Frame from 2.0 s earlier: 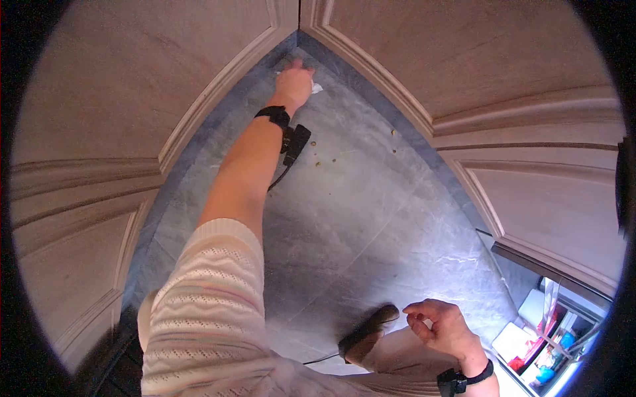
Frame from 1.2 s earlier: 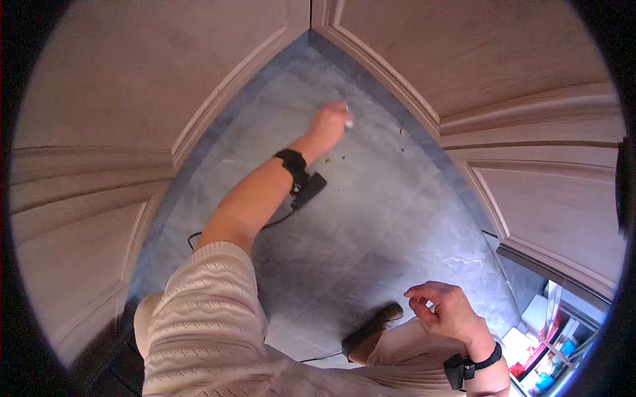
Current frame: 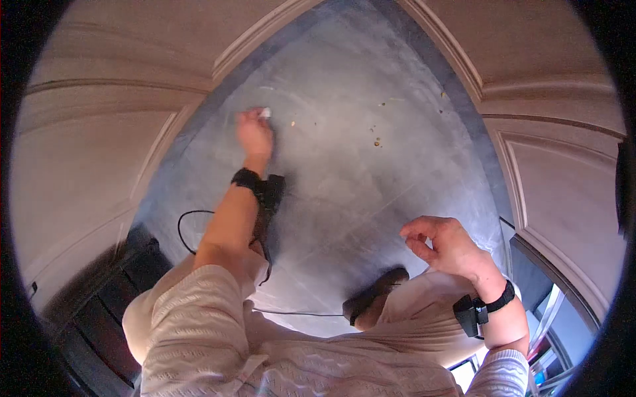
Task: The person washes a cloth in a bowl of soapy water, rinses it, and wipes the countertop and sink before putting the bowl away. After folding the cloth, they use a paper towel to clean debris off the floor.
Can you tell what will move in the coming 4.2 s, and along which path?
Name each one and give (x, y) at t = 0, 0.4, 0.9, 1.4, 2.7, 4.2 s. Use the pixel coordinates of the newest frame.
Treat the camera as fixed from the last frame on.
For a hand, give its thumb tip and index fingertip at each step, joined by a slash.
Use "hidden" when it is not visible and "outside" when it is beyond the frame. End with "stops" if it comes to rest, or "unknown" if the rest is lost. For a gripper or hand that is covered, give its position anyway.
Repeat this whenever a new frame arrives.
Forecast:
white paper towel: (265, 113) (310, 112) (354, 77) (393, 92) (430, 70) (487, 184)
left hand: (268, 116)/(271, 109) (304, 117)/(305, 110) (351, 83)/(354, 80) (388, 93)/(390, 92) (426, 75)/(426, 73) (482, 176)/(488, 179)
right hand: (413, 244)/(407, 234) (414, 240)/(407, 229) (439, 259)/(435, 247) (450, 268)/(447, 257) (459, 282)/(458, 271) (512, 190)/(509, 185)

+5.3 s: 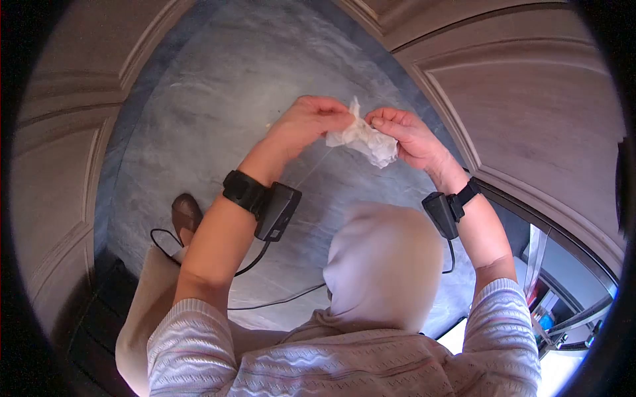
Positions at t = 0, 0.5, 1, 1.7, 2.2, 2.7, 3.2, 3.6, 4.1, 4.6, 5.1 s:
white paper towel: (364, 139) (378, 150) (382, 166) (448, 205) (450, 174) (337, 96) (381, 100) (342, 85) (305, 70) (285, 3) (281, 98)
left hand: (352, 119)/(353, 119) (361, 126)/(364, 122) (356, 152)/(362, 155) (320, 169)/(331, 168) (190, 157)/(203, 152) (123, 162)/(126, 158) (115, 174)/(119, 167) (103, 188)/(107, 179) (99, 215)/(101, 202) (105, 225)/(107, 215) (104, 215)/(106, 207)
right hand: (377, 121)/(366, 121) (391, 141)/(374, 140) (406, 177)/(409, 169) (455, 205)/(454, 205) (437, 176)/(450, 174) (333, 124)/(337, 103) (385, 102)/(385, 91) (349, 81)/(349, 69) (312, 65)/(307, 53) (286, 23)/(282, 6) (292, 91)/(284, 90)

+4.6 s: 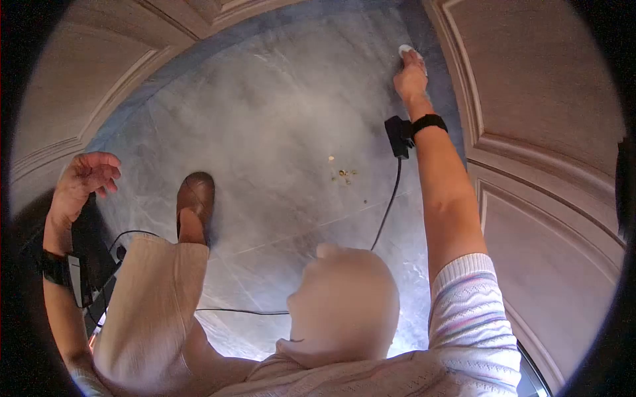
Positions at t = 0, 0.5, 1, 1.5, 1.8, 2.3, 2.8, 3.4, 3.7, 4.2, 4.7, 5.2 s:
white paper towel: (406, 52) (360, 143) (325, 169) (320, 91) (332, 128) (233, 201) (320, 151) (363, 154) (394, 192) (374, 197) (424, 207) (368, 180)
left hand: (108, 179)/(114, 166) (117, 174)/(122, 163) (123, 176)/(128, 169) (111, 189)/(116, 180) (113, 180)/(120, 172) (110, 191)/(116, 181) (112, 184)/(118, 175) (119, 186)/(126, 174) (130, 178)/(136, 167) (132, 183)/(140, 175) (142, 188)/(148, 176) (163, 184)/(170, 173)
right hand: (396, 70)/(402, 51) (374, 143)/(368, 137) (337, 162)/(332, 158) (329, 104)/(322, 99) (348, 129)/(341, 126) (244, 201)/(240, 199) (337, 159)/(326, 158) (370, 167)/(364, 161) (386, 198)/(385, 192) (373, 202)/(375, 195) (426, 212)/(428, 204) (371, 190)/(372, 181)

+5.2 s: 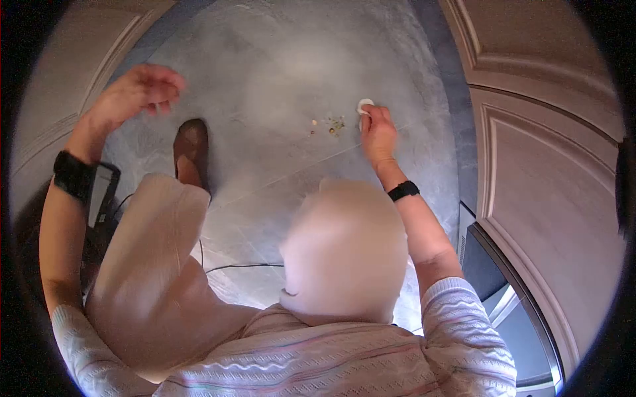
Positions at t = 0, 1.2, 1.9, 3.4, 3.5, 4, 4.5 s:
white paper towel: (365, 106) (346, 113) (337, 100) (330, 132) (333, 135) (332, 142) (299, 130)
left hand: (176, 93)/(182, 90) (326, 95)/(326, 99) (323, 94)/(328, 83) (327, 145)/(330, 130) (330, 146)/(332, 131) (330, 142)/(329, 133) (299, 134)/(300, 127)
right hand: (368, 116)/(368, 108) (363, 117)/(363, 115) (371, 105)/(371, 100) (341, 141)/(339, 131) (340, 143)/(338, 135) (346, 144)/(337, 139) (366, 142)/(359, 135)

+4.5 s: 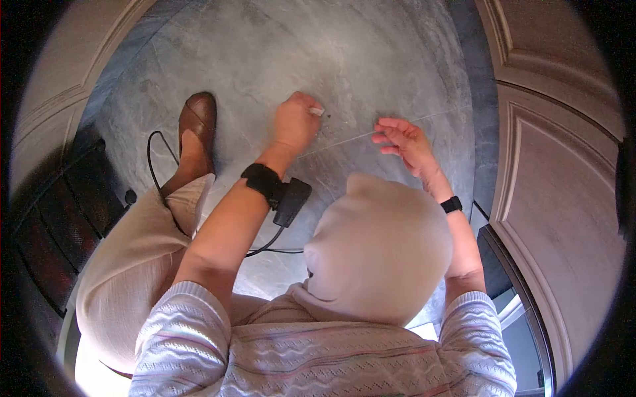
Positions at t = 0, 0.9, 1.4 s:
white paper towel: (316, 111) (351, 127) (307, 121)
left hand: (315, 116)/(317, 108) (345, 131)/(348, 125) (307, 123)/(307, 112)
right hand: (387, 130)/(380, 122) (382, 142)/(374, 135) (391, 145)/(384, 140)

